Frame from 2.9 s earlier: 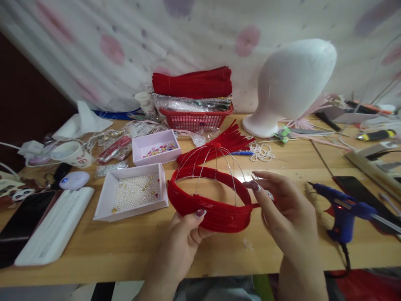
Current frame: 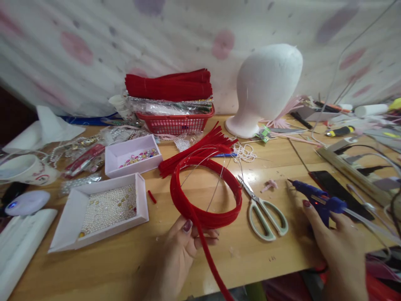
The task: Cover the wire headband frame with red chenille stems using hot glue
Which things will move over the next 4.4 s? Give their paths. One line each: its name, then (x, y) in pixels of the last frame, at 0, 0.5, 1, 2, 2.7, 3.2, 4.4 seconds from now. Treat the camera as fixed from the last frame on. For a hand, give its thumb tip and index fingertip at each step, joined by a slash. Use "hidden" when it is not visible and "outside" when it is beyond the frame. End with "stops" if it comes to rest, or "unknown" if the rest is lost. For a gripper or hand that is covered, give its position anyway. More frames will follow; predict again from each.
blue hot glue gun: (321, 202) hidden hidden hidden (284, 264) (311, 245) (312, 201)
left hand: (194, 219)/(205, 220) (202, 223)/(206, 224) (210, 229)/(218, 229) (212, 230)/(218, 231) (212, 231)/(219, 229) (214, 233)/(214, 236) (216, 232)/(216, 232)

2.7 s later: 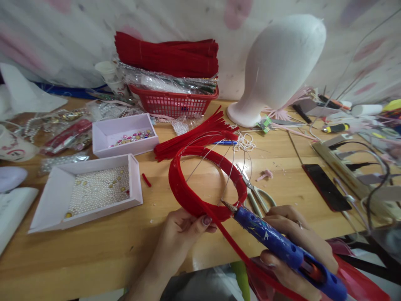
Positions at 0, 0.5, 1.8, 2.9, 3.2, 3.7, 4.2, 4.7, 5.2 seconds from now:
red chenille-wrapped wire headband frame: (208, 180) (207, 180) (206, 179) (219, 190) (218, 190) (219, 192) (220, 193) (220, 194) (216, 192)
blue hot glue gun: (286, 251) (309, 234) (308, 191) stops
left hand: (211, 216)/(216, 215) (214, 218)/(211, 221) (215, 218)/(213, 217) (193, 210)/(195, 203) (195, 210)/(198, 201) (213, 216)/(219, 213) (218, 218)/(225, 219) (216, 219)/(222, 220) (208, 216)/(217, 210)
right hand: (261, 252)/(260, 231) (285, 226)/(283, 215) (250, 282)/(238, 262) (272, 208)/(269, 221) (265, 205)/(266, 218) (246, 251)/(255, 225) (254, 228)/(241, 226) (260, 223)/(241, 225) (266, 222)/(235, 217)

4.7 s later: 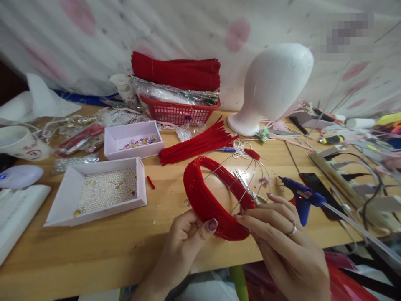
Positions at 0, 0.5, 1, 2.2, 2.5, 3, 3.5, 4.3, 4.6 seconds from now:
red chenille-wrapped wire headband frame: (221, 196) (217, 194) (216, 188) (210, 191) (209, 191) (207, 194) (204, 196) (202, 191) (200, 189)
left hand: (217, 218)/(222, 221) (210, 216)/(218, 212) (218, 213)/(223, 211) (201, 207)/(207, 204) (201, 208)/(206, 214) (201, 220)/(204, 213) (199, 217)/(199, 217) (190, 212)/(188, 212) (185, 210)/(183, 211)
right hand: (257, 224)/(239, 224) (262, 224)/(234, 217) (246, 222)/(235, 215) (234, 224)/(224, 222) (232, 225)/(222, 222) (231, 226)/(220, 223) (229, 226)/(218, 227) (238, 220)/(234, 215) (235, 214)/(232, 208)

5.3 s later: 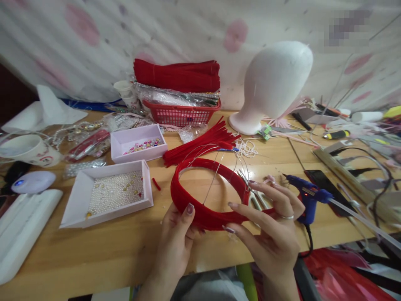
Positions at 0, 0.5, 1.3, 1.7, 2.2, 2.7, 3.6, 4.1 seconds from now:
red chenille-wrapped wire headband frame: (210, 191) (211, 191) (213, 193) (209, 191) (211, 189) (205, 183) (206, 187) (206, 187)
left hand: (196, 203)/(193, 200) (199, 205)/(194, 199) (212, 212)/(204, 202) (216, 221)/(202, 200) (227, 220)/(221, 211) (218, 222)/(208, 206) (193, 229)/(202, 232) (160, 224)/(168, 231)
right hand: (230, 214)/(230, 207) (240, 205)/(237, 211) (236, 207)/(229, 213) (243, 201)/(241, 206) (246, 214)/(251, 224) (254, 203)/(259, 205) (268, 212)/(262, 222) (233, 218)/(234, 227)

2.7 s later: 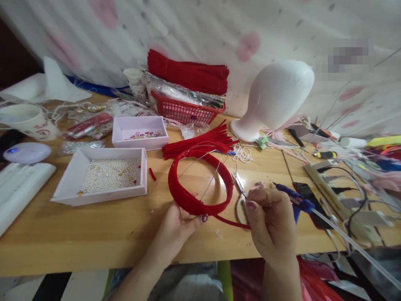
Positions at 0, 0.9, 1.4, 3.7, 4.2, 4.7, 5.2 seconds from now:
left hand: (209, 216)/(201, 201) (185, 219)/(193, 222) (158, 206)/(163, 214) unknown
right hand: (246, 201)/(250, 203) (259, 207)/(253, 216) (225, 212)/(224, 222) (269, 220)/(267, 223) (251, 221)/(240, 223) (246, 232)/(231, 215) (267, 233)/(231, 200)

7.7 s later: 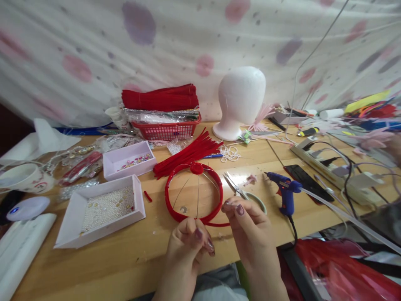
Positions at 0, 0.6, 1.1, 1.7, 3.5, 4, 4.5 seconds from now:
left hand: (203, 230)/(197, 250) (227, 212)/(230, 229) (248, 205)/(244, 224) (250, 223)/(244, 234) (296, 295)/(271, 265) (176, 227)/(178, 222) (164, 225)/(171, 214)
right hand: (234, 207)/(232, 208) (237, 220)/(231, 223) (246, 221)/(245, 212) (248, 226)/(244, 223) (274, 224)/(271, 237) (286, 199)/(302, 203) (279, 223)/(290, 239)

